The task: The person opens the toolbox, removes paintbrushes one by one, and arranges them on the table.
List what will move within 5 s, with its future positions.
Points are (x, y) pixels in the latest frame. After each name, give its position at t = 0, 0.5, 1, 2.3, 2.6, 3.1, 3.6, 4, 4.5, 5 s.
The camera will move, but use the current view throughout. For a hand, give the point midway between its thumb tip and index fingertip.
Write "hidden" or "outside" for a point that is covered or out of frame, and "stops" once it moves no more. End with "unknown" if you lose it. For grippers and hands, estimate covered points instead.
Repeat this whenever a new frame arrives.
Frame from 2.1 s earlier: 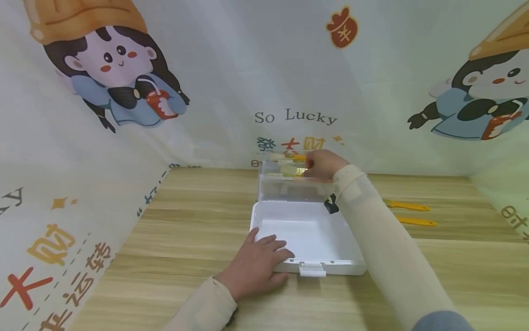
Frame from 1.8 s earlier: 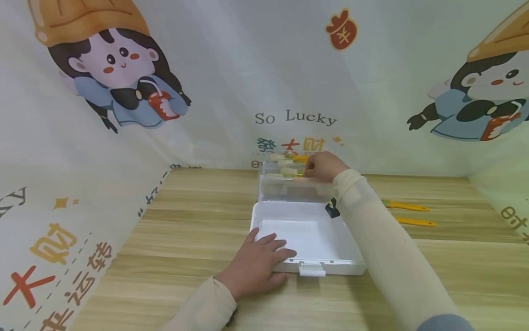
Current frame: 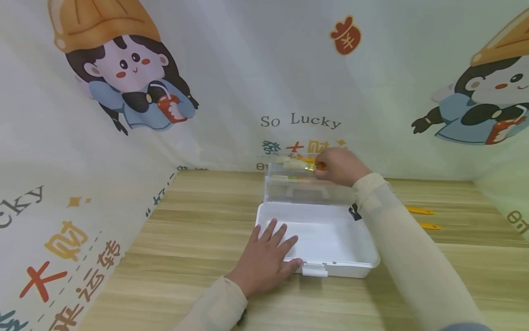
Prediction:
yellow-handled paintbrush: (316, 167) (344, 175) (393, 202) (429, 236) stops
yellow-handled paintbrush: (301, 180) (301, 180) (301, 180) (301, 180) (301, 180) (301, 180) (302, 178) (303, 175) (303, 174) (310, 168)
right hand: (309, 172) (340, 183) (380, 205) (369, 205) (337, 186) (302, 175) (295, 179) (294, 179) (294, 179) (301, 172)

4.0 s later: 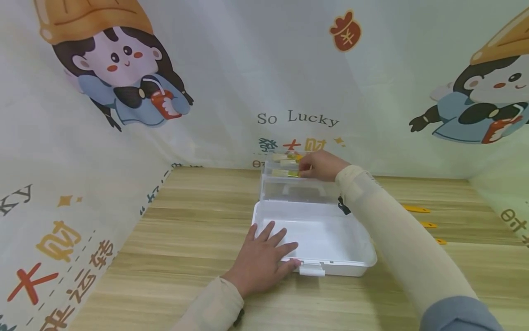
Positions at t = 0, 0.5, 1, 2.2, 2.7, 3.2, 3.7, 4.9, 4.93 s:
yellow-handled paintbrush: (300, 174) (300, 173) (307, 167) (399, 211) (412, 240) (408, 251) (409, 252) (445, 259) (445, 259)
right hand: (291, 177) (291, 177) (298, 171) (382, 212) (395, 237) (389, 250) (390, 242) (313, 161) (311, 160)

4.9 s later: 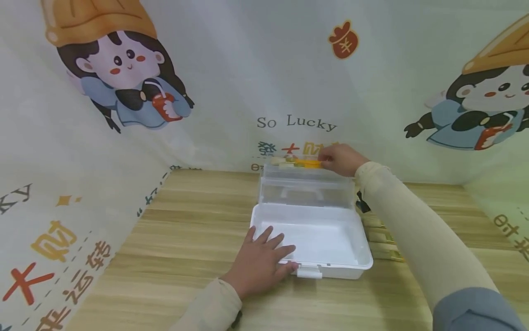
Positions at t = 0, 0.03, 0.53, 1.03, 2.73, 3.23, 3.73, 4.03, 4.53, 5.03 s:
right hand: (311, 164) (309, 164) (297, 166) (301, 168) (300, 161) stops

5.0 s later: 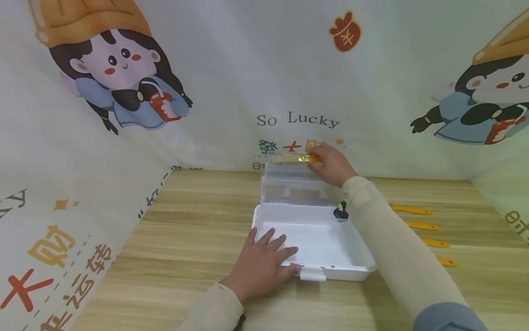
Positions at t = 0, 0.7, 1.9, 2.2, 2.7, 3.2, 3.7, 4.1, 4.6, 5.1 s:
yellow-handled paintbrush: (312, 158) (334, 158) (427, 277) (423, 276) (447, 279) stops
right hand: (300, 160) (321, 160) (399, 269) (398, 269) (370, 212) (307, 161) (290, 159) (290, 161) stops

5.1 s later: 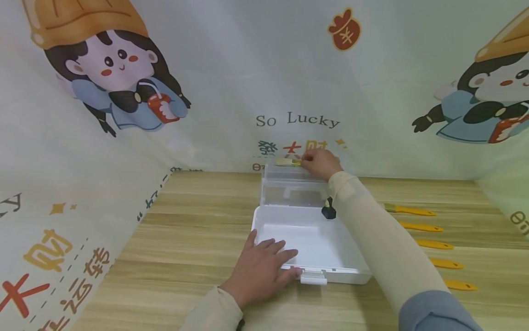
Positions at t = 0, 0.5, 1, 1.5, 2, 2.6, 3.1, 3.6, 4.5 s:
yellow-handled paintbrush: (303, 163) (303, 163) (303, 164) (303, 167) (302, 164) (302, 160) (305, 159) (304, 160) (319, 153)
right hand: (293, 163) (293, 164) (295, 166) (294, 165) (292, 164) (291, 160) (289, 161) (290, 163) (307, 156)

